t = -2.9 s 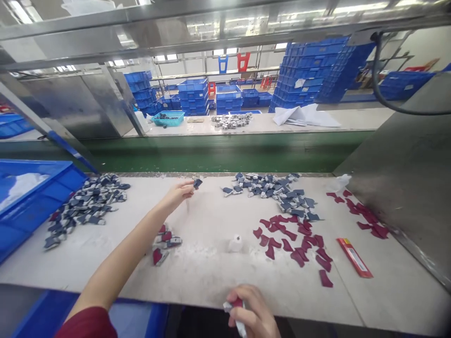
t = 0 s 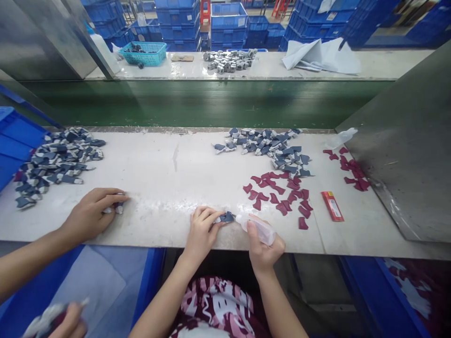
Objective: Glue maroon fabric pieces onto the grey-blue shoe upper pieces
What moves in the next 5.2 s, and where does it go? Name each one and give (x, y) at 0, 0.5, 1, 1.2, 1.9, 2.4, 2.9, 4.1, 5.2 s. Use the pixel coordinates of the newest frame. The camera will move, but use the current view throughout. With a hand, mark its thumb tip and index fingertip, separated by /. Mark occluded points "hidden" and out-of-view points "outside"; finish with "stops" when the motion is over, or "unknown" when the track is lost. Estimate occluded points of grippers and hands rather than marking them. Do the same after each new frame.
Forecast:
translucent glue bottle: (259, 229) (264, 234) (256, 234) (254, 233) (257, 234) (267, 235) (272, 227) (215, 195) (215, 195)
grey-blue shoe upper piece: (225, 217) (225, 218) (223, 218) (223, 218) (225, 219) (226, 218) (224, 218) (213, 219) (218, 220)
maroon fabric piece: (247, 188) (247, 188) (247, 188) (247, 188) (247, 188) (247, 188) (247, 188) (247, 192) (230, 264)
left hand: (222, 220)/(227, 214) (224, 220)/(229, 215) (120, 222)/(137, 208) (211, 221)/(211, 210) (223, 221)/(228, 215) (218, 219)/(223, 215) (223, 220)/(228, 216) (212, 223)/(213, 216) (221, 226)/(217, 215)
right hand: (248, 222)/(250, 218) (254, 226)/(255, 223) (243, 227)/(245, 223) (242, 225)/(244, 221) (246, 225)/(245, 224) (257, 226)/(256, 226) (259, 220)/(262, 216) (232, 201)/(241, 191) (236, 265)/(231, 257)

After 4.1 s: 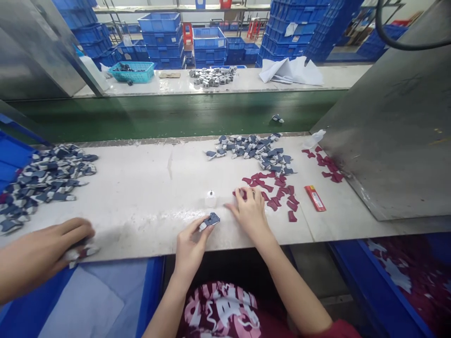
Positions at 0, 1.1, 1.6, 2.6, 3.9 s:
grey-blue shoe upper piece: (211, 221) (216, 222) (218, 224) (245, 239) (239, 241)
maroon fabric piece: (240, 193) (231, 266) (235, 260) (249, 243) (244, 246)
left hand: (211, 225)/(211, 218) (219, 227)/(214, 218) (223, 230)/(217, 219) (250, 250)/(246, 232) (247, 248)/(243, 235)
right hand: (227, 203)/(234, 193) (237, 266)/(232, 259) (226, 275)/(223, 278) (255, 244)/(254, 244) (248, 241)/(238, 228)

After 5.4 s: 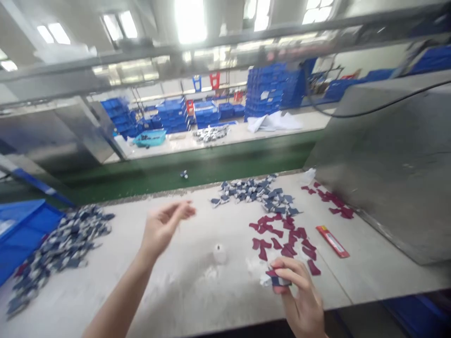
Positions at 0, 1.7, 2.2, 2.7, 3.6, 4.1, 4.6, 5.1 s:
translucent glue bottle: (220, 253) (220, 253) (220, 253) (220, 253) (224, 259) (330, 327) (348, 320) (305, 300)
grey-blue shoe upper piece: (278, 279) hidden (281, 309) (265, 298) (136, 297) (138, 292) stops
grey-blue shoe upper piece: (215, 201) (215, 201) (215, 201) (215, 201) (215, 201) (215, 201) (213, 210) (242, 273)
maroon fabric piece: (272, 273) hidden (287, 311) (273, 306) (138, 293) stops

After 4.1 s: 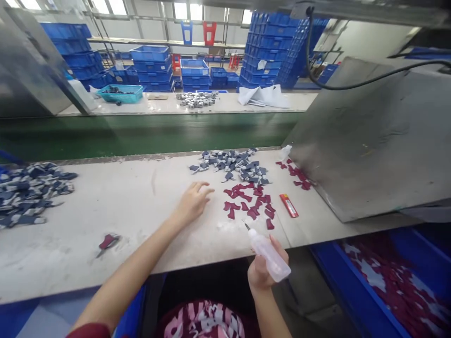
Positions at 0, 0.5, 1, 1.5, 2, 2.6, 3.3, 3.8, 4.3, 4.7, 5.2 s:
translucent glue bottle: (269, 255) (282, 250) (256, 241) (241, 234) (238, 234) (243, 235) (237, 236) (234, 235) (240, 237) (246, 237) (219, 212)
grey-blue shoe upper piece: (195, 168) (190, 174) (209, 224) (211, 227) (212, 226) (211, 226) (211, 227) (210, 227) (211, 227) (211, 227) (206, 229)
left hand: (205, 196)/(210, 189) (195, 180)/(196, 179) (214, 227)/(214, 215) (211, 230)/(210, 227) (211, 230)/(210, 227) (211, 230)/(210, 227) (212, 231)/(210, 227) (211, 231)/(210, 227) (211, 230)/(210, 227) (210, 230)/(210, 227) (205, 233)/(204, 230)
right hand: (256, 252)/(266, 241) (272, 246)/(276, 238) (247, 236)/(248, 228) (232, 231)/(232, 227) (230, 229)/(230, 227) (235, 230)/(235, 228) (229, 232)/(229, 230) (226, 231)/(227, 228) (232, 231)/(232, 232) (238, 231)/(238, 232) (213, 216)/(226, 207)

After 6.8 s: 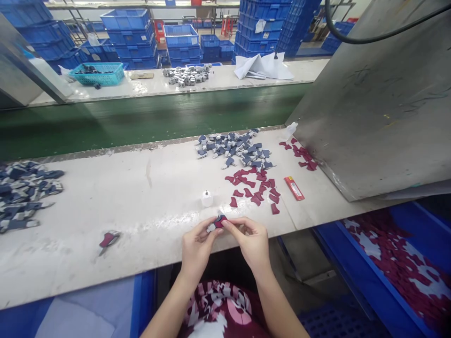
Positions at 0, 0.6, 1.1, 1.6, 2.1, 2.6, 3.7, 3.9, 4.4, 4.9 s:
translucent glue bottle: (206, 199) (206, 199) (206, 199) (206, 199) (206, 199) (206, 199) (206, 199) (206, 199) (206, 199) (235, 205)
grey-blue shoe upper piece: (218, 223) (226, 231) (232, 233) (231, 232) (231, 227) (233, 237) (231, 230) (230, 230) (161, 221) (142, 216)
maroon fabric piece: (219, 223) (231, 232) (236, 238) (234, 235) (234, 228) (233, 235) (233, 231) (233, 231) (162, 222) (142, 216)
left hand: (222, 229)/(218, 220) (229, 234)/(226, 226) (239, 241)/(235, 231) (236, 240)/(233, 232) (236, 236)/(233, 221) (238, 239)/(239, 229) (237, 237)/(231, 222) (237, 237)/(231, 223) (160, 224)/(161, 220) (206, 171)/(203, 162)
right hand: (223, 221)/(225, 223) (234, 229)/(231, 222) (237, 233)/(229, 227) (235, 234)/(228, 223) (236, 225)/(229, 220) (237, 237)/(234, 237) (237, 239)/(232, 221) (239, 238)/(232, 221) (207, 226)/(203, 212) (217, 222)/(219, 207)

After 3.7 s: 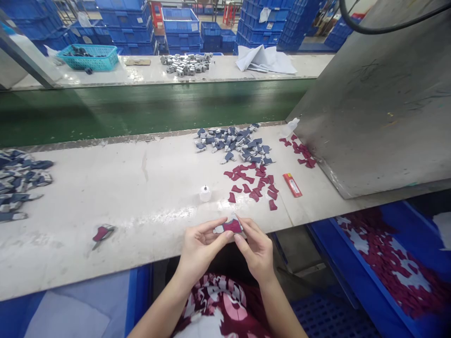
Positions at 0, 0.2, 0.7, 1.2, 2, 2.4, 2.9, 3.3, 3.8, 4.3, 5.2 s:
translucent glue bottle: (205, 193) (205, 193) (205, 193) (234, 200) (260, 225) (246, 220) (245, 220) (248, 222) (246, 224) (239, 221) (253, 219)
grey-blue shoe upper piece: (230, 225) (229, 226) (157, 215) (138, 210) stops
maroon fabric piece: (232, 226) (231, 226) (158, 216) (137, 211) stops
left hand: (236, 232)/(230, 217) (236, 232)/(230, 219) (156, 218)/(157, 215) (204, 165)/(202, 156) (213, 212)/(215, 209) stops
right hand: (236, 234)/(231, 216) (238, 234)/(231, 217) (205, 221)/(202, 207) (216, 218)/(218, 202) (249, 220)/(250, 214) (236, 217)/(237, 212) (237, 216)/(238, 211) (240, 218)/(240, 214) (238, 219)/(239, 216) (231, 217)/(231, 213) (244, 215)/(246, 213)

